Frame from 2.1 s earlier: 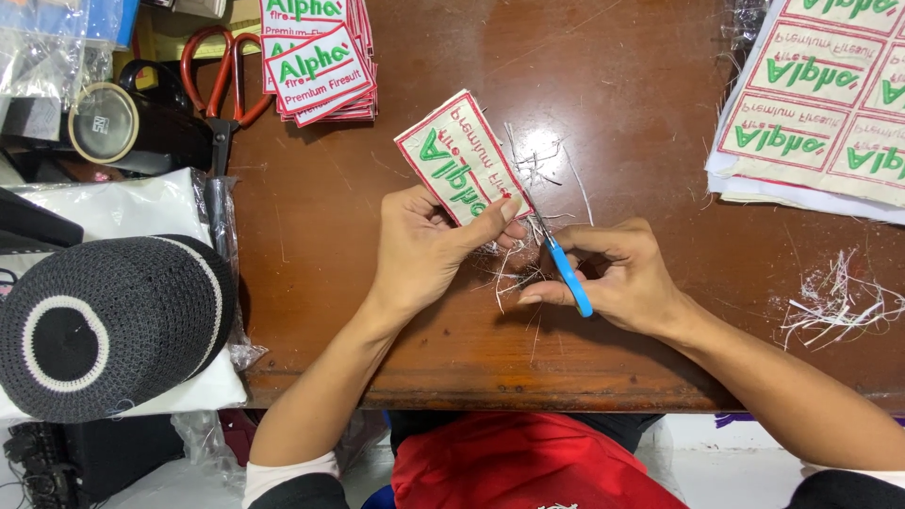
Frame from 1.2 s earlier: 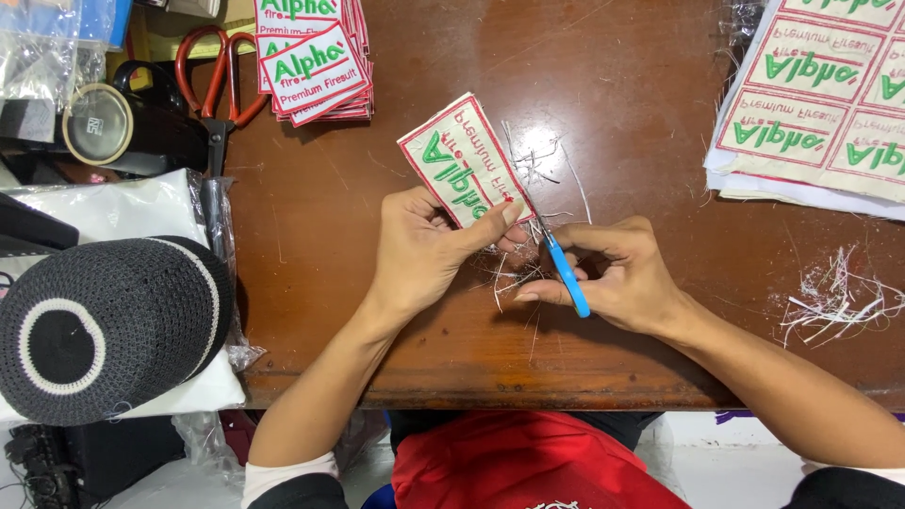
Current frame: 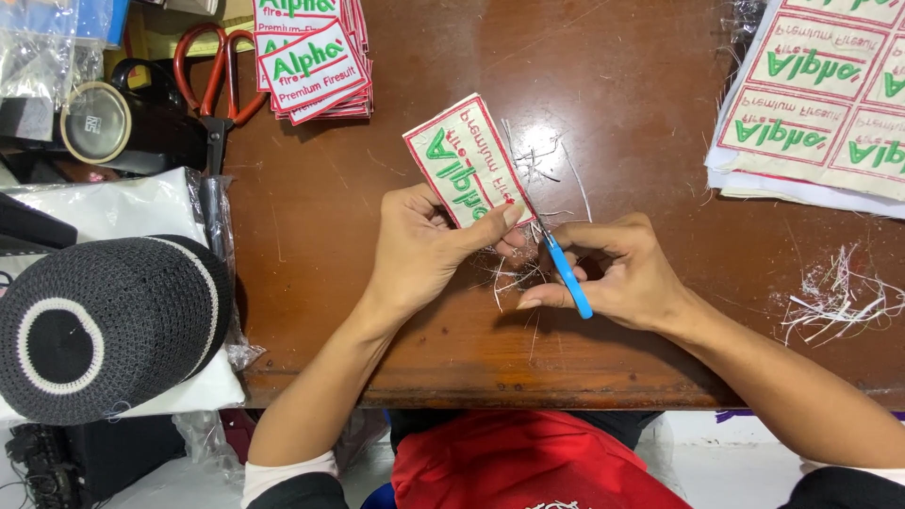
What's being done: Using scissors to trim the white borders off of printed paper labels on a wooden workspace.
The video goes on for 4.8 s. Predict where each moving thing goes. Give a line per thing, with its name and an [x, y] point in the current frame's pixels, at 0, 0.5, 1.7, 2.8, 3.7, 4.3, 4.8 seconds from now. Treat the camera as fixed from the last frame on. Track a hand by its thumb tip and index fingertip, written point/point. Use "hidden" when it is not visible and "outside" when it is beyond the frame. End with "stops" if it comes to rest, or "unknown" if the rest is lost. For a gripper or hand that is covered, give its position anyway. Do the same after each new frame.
red-bordered Alpha label: [468, 168] [467, 168] [474, 170] [474, 176] [470, 183] [474, 185] [472, 192]
left hand: [526, 217]/[513, 203] [527, 215]/[515, 203] [533, 216]/[519, 202] [521, 204]/[514, 198] [516, 201]/[507, 196] [520, 205]/[511, 199] [507, 198]/[491, 188]

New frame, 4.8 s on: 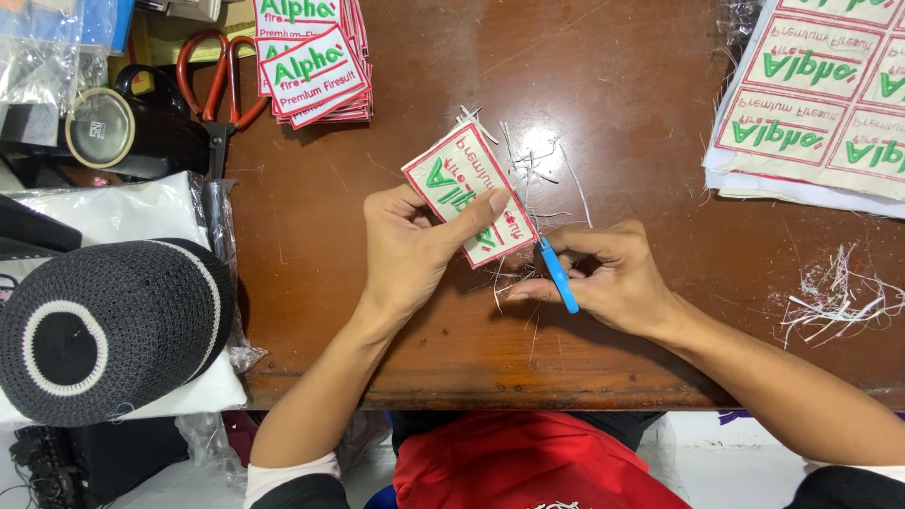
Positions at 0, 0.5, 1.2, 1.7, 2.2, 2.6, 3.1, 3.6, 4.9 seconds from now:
red-bordered Alpha label: [470, 194] [474, 199] [478, 201] [485, 205] [482, 196] [488, 205] [488, 206] [490, 208] [494, 219]
left hand: [505, 199]/[489, 189] [510, 202]/[496, 188] [516, 204]/[501, 191] [523, 208]/[508, 196] [512, 194]/[499, 188] [519, 199]/[507, 193] stops

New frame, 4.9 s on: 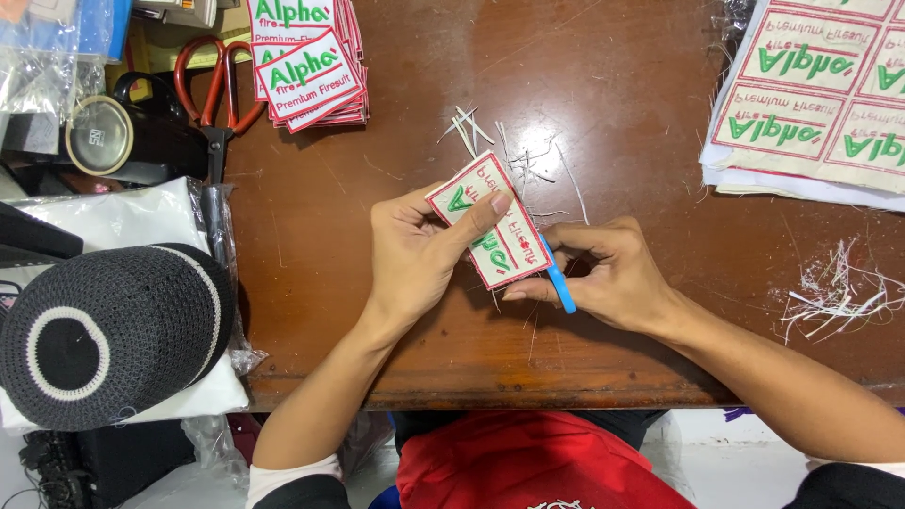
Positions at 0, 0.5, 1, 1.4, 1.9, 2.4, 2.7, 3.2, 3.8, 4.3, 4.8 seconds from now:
red-bordered Alpha label: [489, 219] [489, 221] [491, 223] [491, 224] [495, 228] [493, 227] [492, 232] [499, 239] [503, 243] [507, 245] [512, 249]
left hand: [510, 199]/[499, 197] [510, 199]/[500, 199] [513, 202]/[504, 202] [512, 201]/[505, 200] [517, 203]/[508, 206] [498, 195]/[493, 183] [500, 198]/[494, 191] [508, 205]/[503, 201] [514, 210]/[508, 203] [519, 211]/[512, 205] [531, 216]/[523, 206]
right hand: [511, 288]/[531, 270] [513, 285]/[532, 270] [511, 284]/[532, 266] [516, 275]/[535, 269] [516, 279]/[536, 269] [521, 274]/[537, 269] [513, 286]/[534, 270] [529, 274]/[542, 269] [530, 269]/[543, 269] [531, 265]/[545, 268] [534, 260]/[544, 266]

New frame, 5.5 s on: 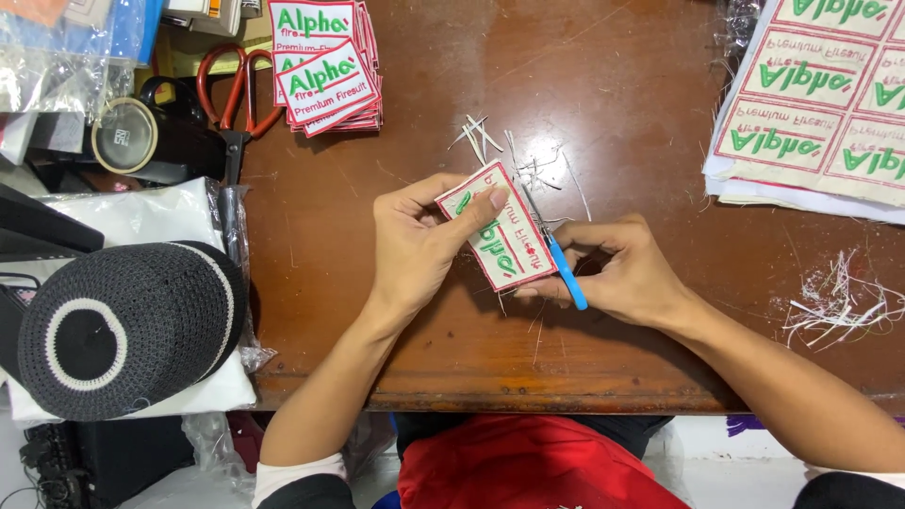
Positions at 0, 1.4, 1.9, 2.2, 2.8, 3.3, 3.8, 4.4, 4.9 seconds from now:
red-bordered Alpha label: [498, 226] [491, 210] [487, 211] stops
left hand: [504, 194]/[498, 186] [512, 215]/[492, 181] [508, 212]/[487, 182] [507, 212]/[484, 185] [505, 212]/[482, 184] [503, 208]/[480, 180] [503, 209]/[480, 181] [502, 211]/[482, 183] [500, 207]/[476, 176]

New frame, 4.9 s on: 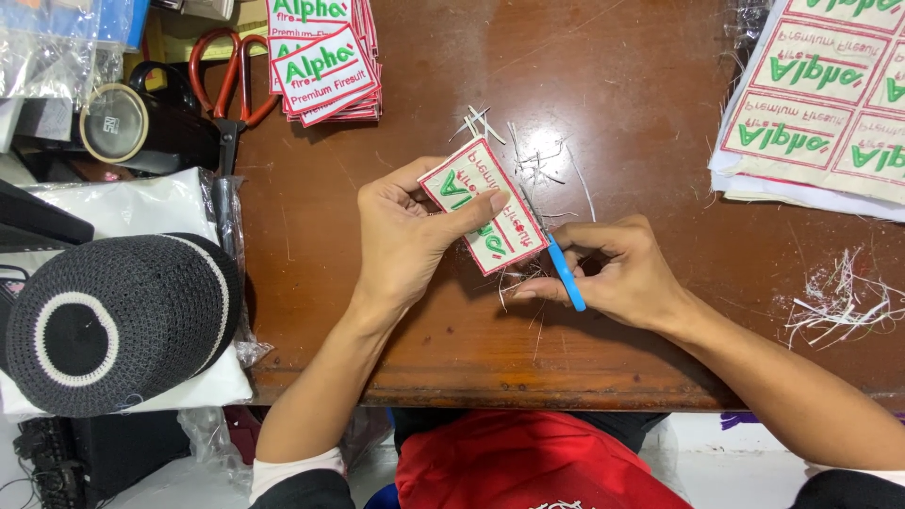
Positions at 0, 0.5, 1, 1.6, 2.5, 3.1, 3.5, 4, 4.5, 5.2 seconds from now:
red-bordered Alpha label: [484, 205] [486, 196] [489, 210] [469, 163] [468, 174] [465, 172] [468, 174] [472, 176] [460, 162] [459, 161]
small blue-handled scissors: [550, 239] [549, 237] [564, 222] [551, 240] stops
left hand: [503, 201]/[479, 169] [513, 193]/[496, 169] [527, 232]/[507, 185] [511, 200]/[488, 169] [509, 203]/[486, 181] [508, 200]/[484, 179] [514, 202]/[489, 180] [513, 204]/[491, 182] [509, 202]/[478, 172] [511, 205]/[481, 174]
right hand: [524, 288]/[547, 274] [523, 282]/[548, 274] [533, 263]/[552, 260] [524, 292]/[545, 280] [525, 291]/[550, 278] [524, 293]/[550, 283] [524, 285]/[551, 279] [527, 282]/[551, 275] [529, 293]/[551, 279] [523, 290]/[549, 279]

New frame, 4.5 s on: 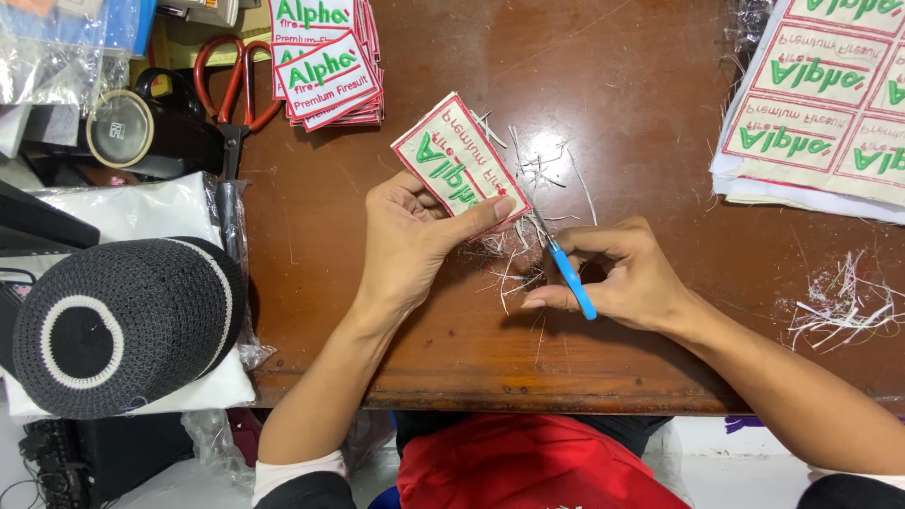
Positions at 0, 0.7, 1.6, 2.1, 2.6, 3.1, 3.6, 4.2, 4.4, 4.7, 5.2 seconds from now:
red-bordered Alpha label: [461, 167] [459, 165] [453, 162] [455, 163] [461, 166] [465, 169] [465, 169] [473, 173] [475, 173] [477, 177] [468, 172]
left hand: [509, 206]/[479, 176] [512, 210]/[481, 178] [509, 204]/[479, 176] [507, 204]/[481, 177] [514, 211]/[484, 182] [518, 213]/[491, 184] [518, 214]/[491, 184] [525, 220]/[499, 189] [525, 220]/[499, 190] [526, 221]/[500, 190] [508, 191]/[485, 175]

